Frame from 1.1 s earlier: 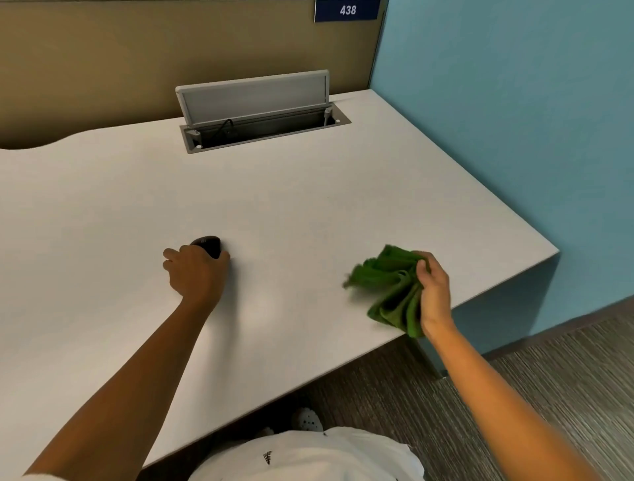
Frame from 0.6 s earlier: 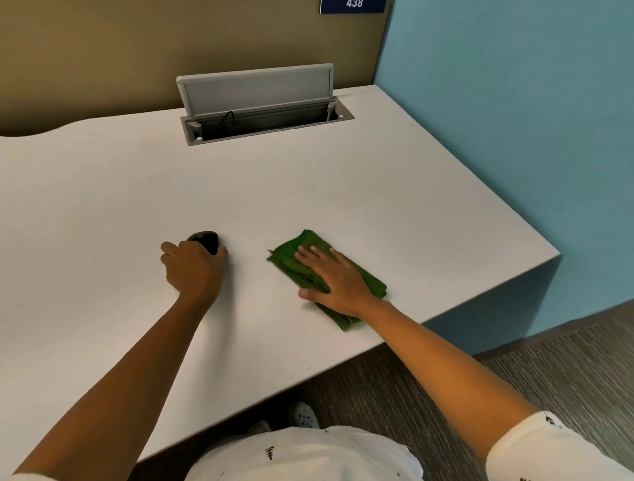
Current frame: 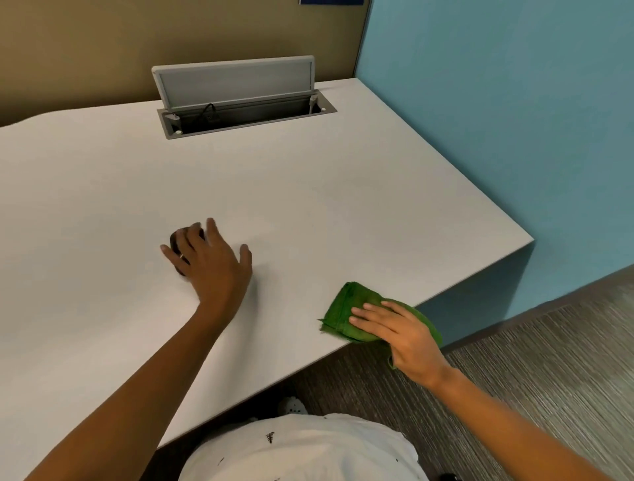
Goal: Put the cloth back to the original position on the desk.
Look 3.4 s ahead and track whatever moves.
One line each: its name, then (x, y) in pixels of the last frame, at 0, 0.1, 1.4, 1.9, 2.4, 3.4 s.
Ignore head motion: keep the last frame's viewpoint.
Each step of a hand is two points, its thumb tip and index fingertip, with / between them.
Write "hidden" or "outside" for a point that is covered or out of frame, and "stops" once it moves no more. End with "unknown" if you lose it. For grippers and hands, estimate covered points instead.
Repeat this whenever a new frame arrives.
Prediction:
green cloth: (376, 319) (387, 324) (204, 190) (143, 124) (126, 103) (131, 125)
left hand: (246, 250)/(212, 225) (262, 255)/(235, 227) (159, 148)/(177, 151) (112, 97)/(117, 106) (98, 81)/(97, 72) (122, 120)/(110, 106)
right hand: (388, 328)/(356, 312) (396, 330)/(365, 313) (204, 144)/(201, 161) (143, 82)/(144, 99) (129, 81)/(138, 81) (128, 117)/(132, 97)

